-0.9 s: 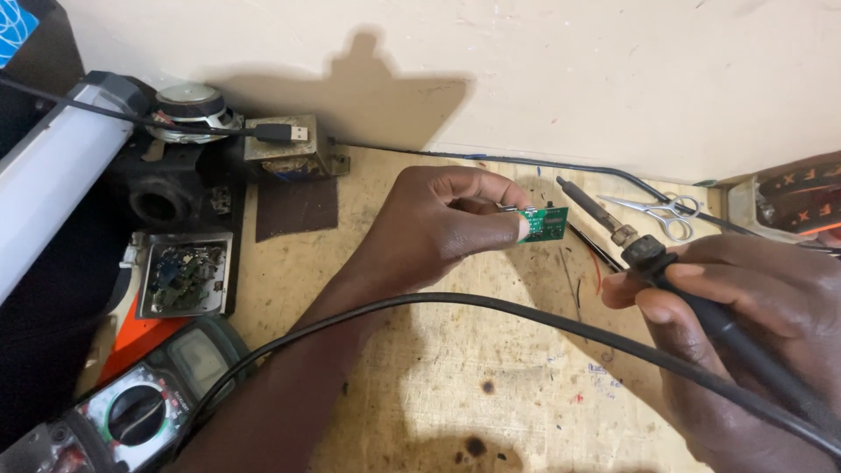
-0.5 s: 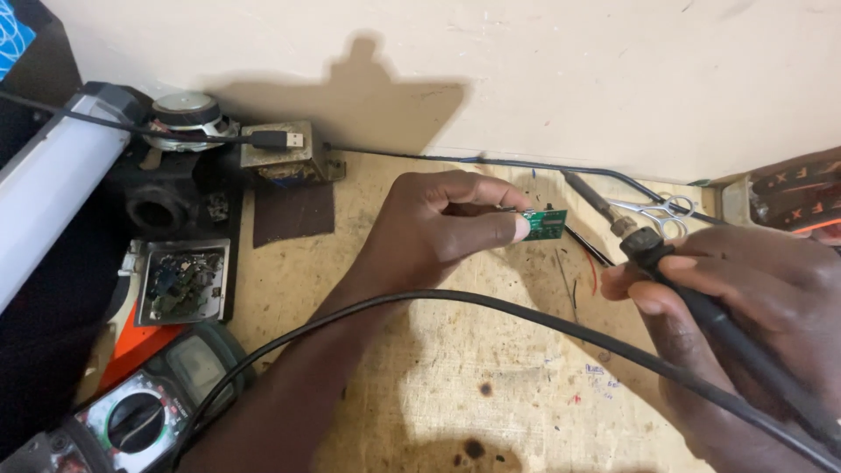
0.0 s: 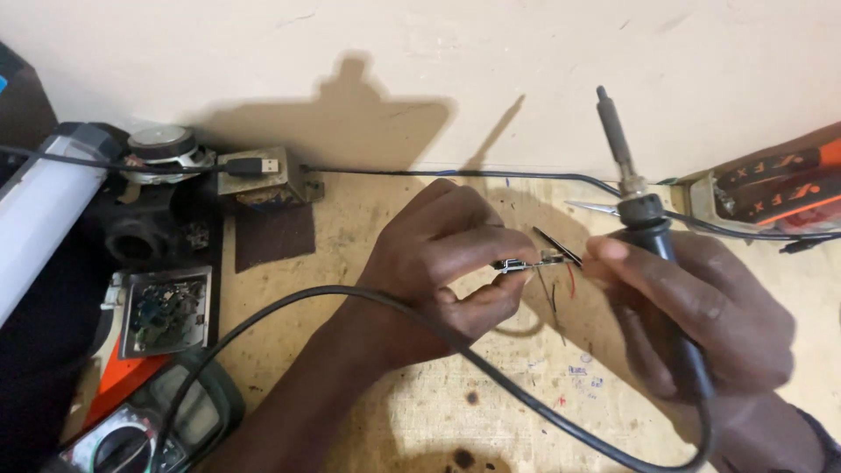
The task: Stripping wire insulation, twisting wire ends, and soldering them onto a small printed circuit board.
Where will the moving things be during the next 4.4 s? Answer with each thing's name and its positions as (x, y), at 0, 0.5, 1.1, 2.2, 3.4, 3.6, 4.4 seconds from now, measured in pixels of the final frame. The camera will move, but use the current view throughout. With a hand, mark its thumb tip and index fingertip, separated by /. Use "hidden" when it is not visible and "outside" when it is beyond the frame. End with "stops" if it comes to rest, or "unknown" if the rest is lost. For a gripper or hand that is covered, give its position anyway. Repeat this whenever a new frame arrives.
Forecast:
small green circuit board: (534, 263) (538, 258) (500, 214) (505, 222) stops
black-handled soldering iron: (649, 239) (630, 241) (625, 308) (598, 319) (597, 309) (611, 307) (654, 295)
left hand: (523, 266)/(535, 255) (533, 266)/(538, 243) (491, 234)/(493, 210) (493, 238)/(497, 212) (493, 239)/(500, 215) (494, 239)/(498, 213) (487, 237)/(498, 220)
right hand: (595, 266)/(609, 247) (590, 278)/(594, 250) (610, 331)/(608, 304) (599, 343)/(575, 323) (592, 335)/(571, 310) (609, 349)/(592, 318) (637, 332)/(646, 300)

